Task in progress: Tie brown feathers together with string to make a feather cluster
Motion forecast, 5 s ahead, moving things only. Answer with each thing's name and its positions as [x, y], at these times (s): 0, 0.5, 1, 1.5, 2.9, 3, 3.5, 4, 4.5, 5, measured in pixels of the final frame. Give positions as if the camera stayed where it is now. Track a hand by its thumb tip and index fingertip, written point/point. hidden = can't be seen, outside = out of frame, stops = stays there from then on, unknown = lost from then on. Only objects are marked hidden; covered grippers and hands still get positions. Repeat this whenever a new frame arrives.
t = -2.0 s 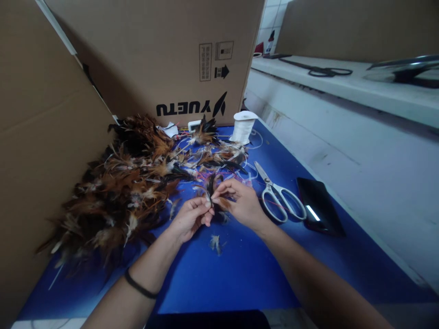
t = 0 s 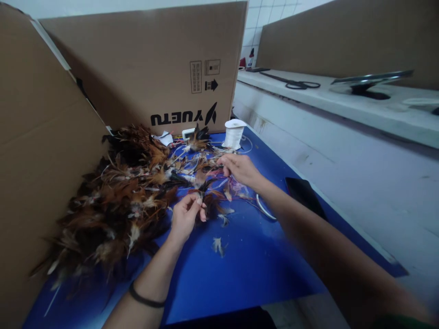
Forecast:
small brown feather bunch: [204, 193] [180, 184] [182, 184] [184, 186] [193, 190] [194, 190] [207, 195] [211, 198] stops
pink string piece: hidden hidden hidden hidden [261, 242] [261, 242] [244, 222] [228, 212] stops
tangle of pink strings: [221, 173] [247, 160] [250, 169] stops
left hand: [202, 199]/[203, 206] [182, 191]/[182, 195] [184, 192]/[183, 195] [185, 193]/[186, 197] [198, 197]/[195, 199] [199, 197]/[195, 200] [209, 203]/[207, 207] [213, 205]/[211, 211] [213, 205]/[213, 210] [216, 208]/[214, 211]
right hand: [222, 159]/[219, 168] [255, 139]/[251, 143] [221, 179]/[213, 180] [217, 169]/[215, 171] [318, 241]/[301, 233] [299, 241]/[289, 234] [256, 230]/[255, 236] [235, 209]/[232, 212] [235, 208]/[231, 207] [235, 209]/[231, 208]

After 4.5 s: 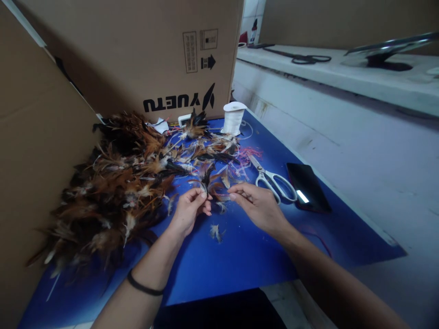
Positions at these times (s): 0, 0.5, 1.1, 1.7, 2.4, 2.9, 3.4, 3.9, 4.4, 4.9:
small brown feather bunch: [208, 184] [209, 184] [211, 186] [212, 193] [214, 192] [218, 192] [214, 188] stops
pink string piece: [224, 195] [224, 196] [222, 197] [218, 203] [223, 210] [226, 217] [216, 209] [212, 209] stops
left hand: [209, 193]/[209, 197] [212, 195]/[210, 199] [211, 195]/[208, 200] [211, 203]/[214, 210] [209, 199]/[211, 204] [209, 200]/[214, 204] [206, 195]/[209, 201] [203, 195]/[206, 199] [203, 196]/[208, 198] [210, 197]/[211, 200]
right hand: [232, 194]/[228, 194] [232, 196]/[228, 195] [232, 196]/[229, 194] [228, 202]/[227, 205] [227, 211]/[229, 217] [216, 188]/[221, 190] [222, 209]/[213, 211] [223, 208]/[220, 216] [209, 197]/[213, 197] [213, 190]/[221, 200]

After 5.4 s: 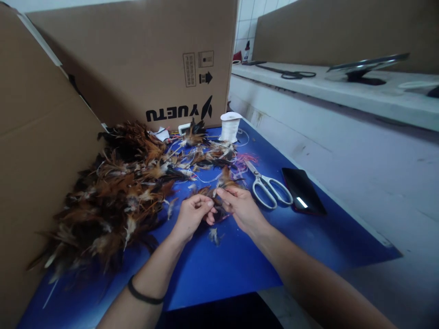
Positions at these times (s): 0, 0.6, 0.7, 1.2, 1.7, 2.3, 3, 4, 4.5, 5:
pink string piece: [217, 215] [217, 220] [216, 220] [216, 219] [216, 218] [215, 220] [214, 219] [214, 214] [213, 212] [213, 205]
right hand: [218, 189]/[225, 199] [216, 194]/[219, 204] [215, 195]/[218, 206] [212, 196]/[216, 200] [214, 196]/[219, 200] [215, 196]/[220, 202] [211, 199]/[215, 201] [213, 198]/[220, 207] [213, 200]/[217, 207] [218, 201]/[217, 205]

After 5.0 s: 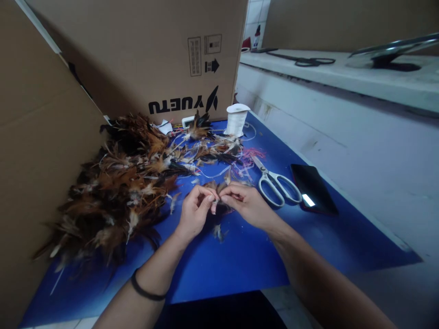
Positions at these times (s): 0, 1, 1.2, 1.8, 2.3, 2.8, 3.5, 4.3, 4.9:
pink string piece: [217, 201] [220, 201] [220, 202] [218, 201] [221, 187] [222, 197] [219, 200] [216, 203] [216, 202]
left hand: [214, 196]/[213, 200] [224, 202]/[216, 203] [227, 205]/[216, 205] [229, 209]/[222, 210] [225, 202]/[218, 202] [226, 205]/[218, 206] [223, 202]/[216, 205] [222, 202]/[215, 204] [221, 203]/[213, 203]
right hand: [223, 197]/[221, 201] [233, 199]/[231, 205] [231, 202]/[231, 208] [223, 198]/[221, 204] [235, 196]/[229, 198] [228, 202]/[227, 206] [227, 199]/[228, 205] [223, 205]/[225, 207] [225, 205]/[223, 209]

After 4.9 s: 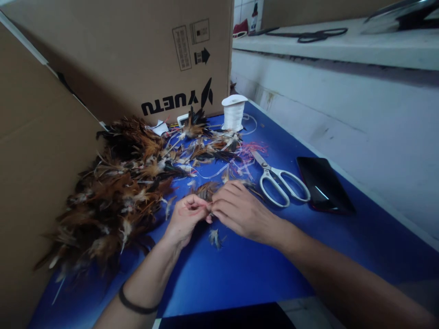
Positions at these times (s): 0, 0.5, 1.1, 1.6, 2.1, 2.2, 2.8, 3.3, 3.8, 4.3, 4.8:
pink string piece: [208, 207] [200, 208] [188, 222] [188, 222] [188, 223] [187, 224] [185, 235] [183, 236] [184, 239] [182, 236] [179, 233]
left hand: [213, 208]/[205, 207] [212, 207]/[203, 206] [214, 209]/[204, 207] [213, 208]/[204, 206] [213, 207]/[203, 206] [212, 207]/[203, 207] [208, 209]/[204, 210] [205, 208]/[201, 209] [207, 209]/[204, 210] [207, 206]/[202, 208] [204, 201]/[195, 204]
right hand: [217, 211]/[216, 215] [236, 175]/[226, 171] [216, 209]/[215, 205] [216, 209]/[218, 210] [218, 210]/[218, 211] [218, 211]/[218, 211] [214, 207]/[216, 209] [212, 206]/[213, 207] [215, 208]/[215, 208] [216, 203]/[217, 204] [218, 199]/[221, 201]

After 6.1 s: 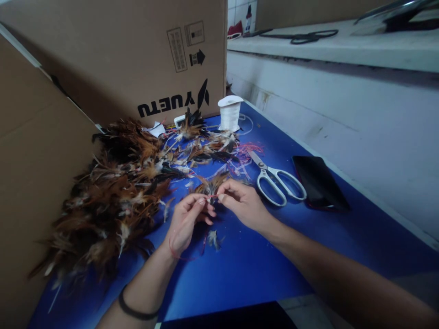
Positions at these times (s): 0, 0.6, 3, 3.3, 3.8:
small brown feather bunch: [211, 190] [205, 198] [187, 194] stops
silver scissors: [274, 177] [274, 177] outside outside [224, 318]
pink string piece: [176, 247] [200, 255] [204, 237] [189, 241] [189, 235]
left hand: [205, 200]/[210, 202] [211, 206]/[212, 214] [192, 196]/[194, 194] [189, 195]/[190, 192] [188, 194]/[187, 192]
right hand: [220, 196]/[220, 199] [217, 201]/[215, 205] outside/[274, 270] [253, 309]/[240, 287] [242, 274]/[217, 283]

